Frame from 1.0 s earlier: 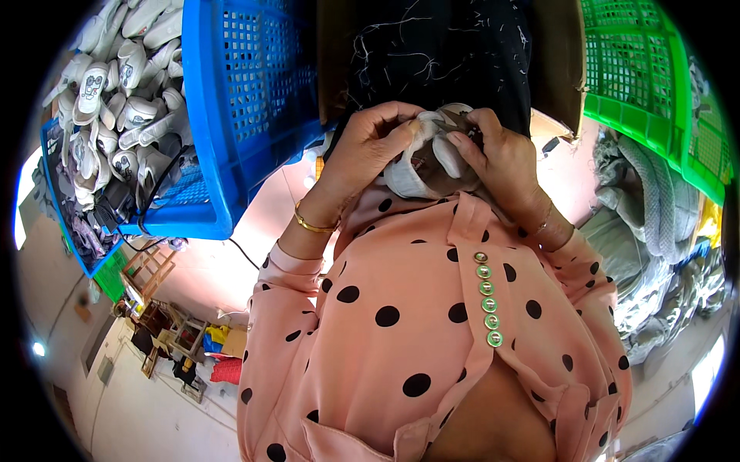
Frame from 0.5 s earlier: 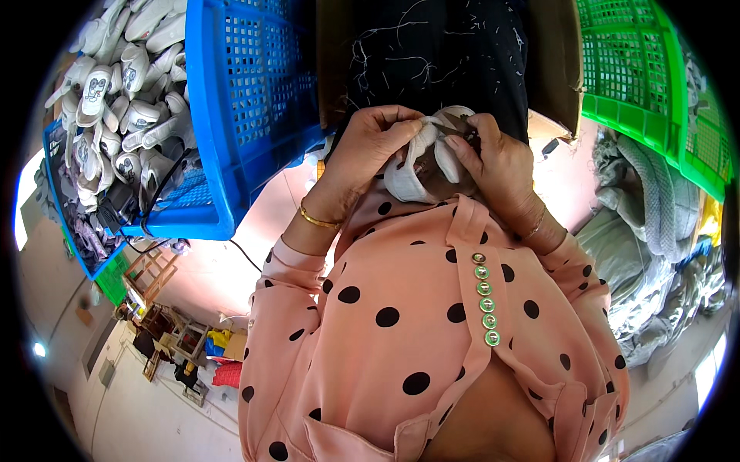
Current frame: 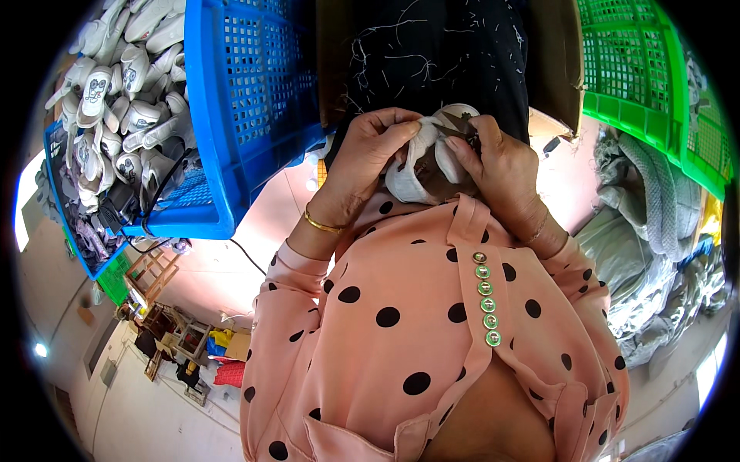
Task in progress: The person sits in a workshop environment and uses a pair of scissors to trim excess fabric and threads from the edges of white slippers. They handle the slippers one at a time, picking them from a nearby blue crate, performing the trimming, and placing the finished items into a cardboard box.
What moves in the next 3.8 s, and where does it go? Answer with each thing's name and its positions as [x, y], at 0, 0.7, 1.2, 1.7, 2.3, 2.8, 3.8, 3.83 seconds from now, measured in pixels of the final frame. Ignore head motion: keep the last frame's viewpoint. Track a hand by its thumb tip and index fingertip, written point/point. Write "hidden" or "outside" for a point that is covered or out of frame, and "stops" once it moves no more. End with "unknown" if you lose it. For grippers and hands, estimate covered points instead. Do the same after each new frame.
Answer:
white slipper: [431, 158] [427, 160] [430, 154] [431, 139] [429, 141] [428, 148] [424, 154] [424, 154]
left hand: [415, 124]/[425, 120] [412, 128]/[422, 125] [415, 128]/[426, 125] [420, 107]/[431, 110] [421, 106]/[430, 108] [414, 117]/[424, 117] [408, 125]/[419, 120] [408, 125]/[418, 121]

